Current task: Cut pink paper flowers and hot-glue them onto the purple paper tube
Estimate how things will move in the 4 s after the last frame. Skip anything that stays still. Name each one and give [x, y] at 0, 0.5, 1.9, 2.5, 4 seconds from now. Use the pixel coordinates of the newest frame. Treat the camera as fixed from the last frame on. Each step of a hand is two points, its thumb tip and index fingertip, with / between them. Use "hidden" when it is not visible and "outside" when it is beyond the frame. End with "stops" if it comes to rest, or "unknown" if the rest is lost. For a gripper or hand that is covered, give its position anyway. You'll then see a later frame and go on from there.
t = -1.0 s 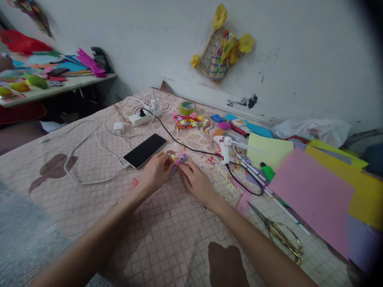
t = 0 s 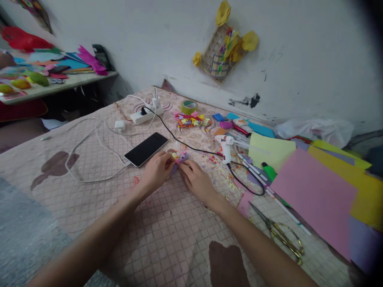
right hand: [185, 174]/[176, 165] [185, 174]/[176, 164] [187, 169]/[179, 161] [183, 162]/[176, 158] [181, 161]/[176, 160]

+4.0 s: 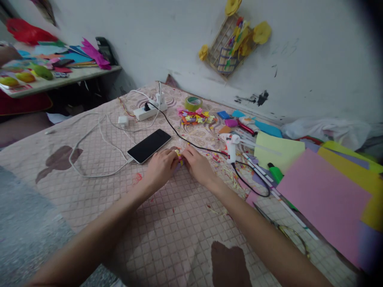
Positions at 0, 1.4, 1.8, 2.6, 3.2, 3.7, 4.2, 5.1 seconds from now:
left hand: [178, 160]/[177, 164] [178, 160]/[177, 165] [178, 161]/[175, 163] [165, 163]/[165, 162] [180, 209]/[176, 216] [232, 223]/[234, 228] [181, 173]/[182, 174] [179, 160]/[178, 164]
right hand: [185, 159]/[179, 158] [185, 161]/[179, 158] [187, 162]/[181, 157] [192, 170]/[186, 164] [194, 212]/[188, 198] [269, 241]/[257, 233] [242, 226]/[234, 228] [191, 170]/[184, 163]

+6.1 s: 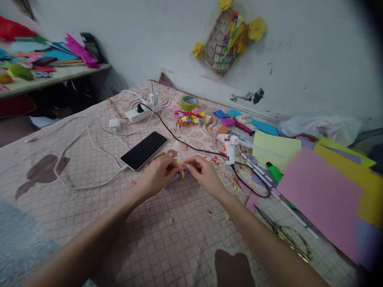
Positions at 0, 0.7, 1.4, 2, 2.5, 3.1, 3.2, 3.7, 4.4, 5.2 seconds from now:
small pink paper flower: [181, 163] [182, 168] [182, 169] [181, 170] [176, 168] [176, 170] [176, 170] [176, 172] hidden hidden
left hand: [177, 169]/[175, 172] [178, 171]/[175, 175] [179, 172]/[178, 175] [180, 171]/[178, 175] [177, 170]/[175, 173] [167, 166]/[166, 166] [163, 166]/[161, 166] [179, 175]/[178, 172] [175, 172]/[177, 167] [178, 170]/[178, 172]
right hand: [189, 167]/[183, 163] [191, 171]/[185, 170] [192, 176]/[182, 175] [197, 171]/[188, 168] [200, 179]/[190, 174] [201, 181]/[192, 178] [202, 183]/[193, 179] [195, 186]/[187, 182] stops

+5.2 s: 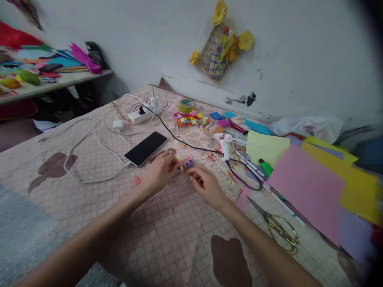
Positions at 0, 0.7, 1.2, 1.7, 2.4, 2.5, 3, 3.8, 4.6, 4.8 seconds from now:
purple decorated paper tube: [180, 167] [180, 167] [177, 166] [175, 167] [174, 167] [174, 167] [174, 167] [171, 163] stops
white hot glue gun: [224, 143] [224, 143] [224, 143] [224, 143] [224, 143] [224, 143] [224, 143] [224, 143] [222, 140] [231, 135]
small pink paper flower: hidden [178, 161] [176, 163] [175, 163] [174, 163] [173, 162] [170, 157] [179, 165] [171, 157] [167, 154]
left hand: [177, 165]/[177, 167] [174, 164]/[174, 165] [173, 164]/[173, 167] [173, 166]/[173, 168] [172, 165]/[172, 166] [172, 165]/[172, 166] [171, 159]/[168, 161] [181, 170]/[180, 168] [171, 160]/[169, 163] [166, 158]/[164, 162]
right hand: [194, 178]/[186, 176] [186, 169]/[178, 164] [185, 172]/[177, 167] [185, 172]/[176, 165] [183, 173]/[176, 169] [183, 173]/[176, 169] [183, 173]/[175, 168] [184, 166]/[184, 171] [219, 146]/[222, 148] [222, 141]/[224, 149]

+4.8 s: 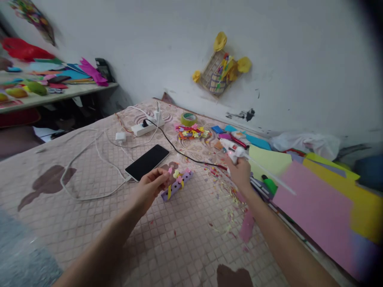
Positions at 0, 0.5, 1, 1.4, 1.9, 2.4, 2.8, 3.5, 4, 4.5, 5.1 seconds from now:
purple decorated paper tube: [177, 185] [177, 185] [177, 185] [177, 185] [177, 185] [177, 185] [177, 185] [177, 185] [177, 185] [177, 185] [182, 179]
white hot glue gun: [233, 151] [209, 175] [206, 179] [206, 179] [207, 179] [207, 179] [211, 174] [223, 164] [205, 172] stops
small pink paper flower: [171, 171] [174, 173] [174, 173] [174, 173] [174, 173] [174, 173] [174, 174] [178, 175] stops
left hand: [169, 175]/[168, 178] [172, 176]/[170, 181] [171, 176]/[171, 181] [172, 176]/[170, 180] [172, 176]/[170, 180] [172, 177]/[170, 181] [173, 177]/[171, 181] [179, 181]/[178, 184] stops
right hand: [226, 157]/[227, 164] [206, 188]/[209, 196] [203, 192]/[210, 202] [204, 192]/[211, 202] [204, 192]/[210, 200] [204, 192]/[210, 201] [209, 184]/[214, 194] [224, 174]/[226, 166] [224, 180]/[227, 167] [221, 183]/[220, 170] [190, 194]/[182, 187]

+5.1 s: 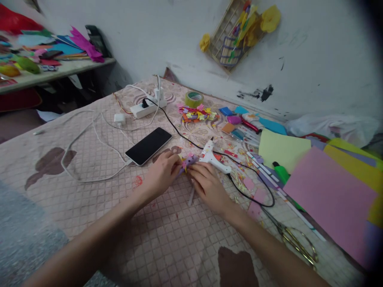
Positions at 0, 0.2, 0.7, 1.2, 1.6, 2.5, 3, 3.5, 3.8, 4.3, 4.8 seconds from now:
purple decorated paper tube: [184, 164] [184, 165] [184, 165] [184, 164] [179, 170] [179, 170] [179, 170] [179, 170] [179, 170] [179, 170] hidden
white hot glue gun: [211, 156] [211, 156] [211, 156] [211, 156] [211, 156] [207, 156] [222, 141] [219, 141] [222, 144] [224, 147] [224, 147]
left hand: [181, 165]/[181, 169] [180, 164]/[180, 169] [181, 164]/[181, 167] [180, 166]/[180, 167] [177, 165]/[173, 166] [143, 176]/[133, 193] [171, 225]/[163, 241] [203, 247]/[206, 253] [201, 240]/[210, 237] [207, 204]/[214, 205] [214, 145]/[209, 141]
right hand: [194, 180]/[185, 172] [194, 180]/[185, 171] [193, 180]/[184, 172] [193, 181]/[184, 171] [196, 181]/[188, 171] [212, 166]/[217, 159] [223, 151]/[223, 148] [220, 156]/[223, 148] [229, 160]/[230, 153] [318, 266]/[317, 278] outside

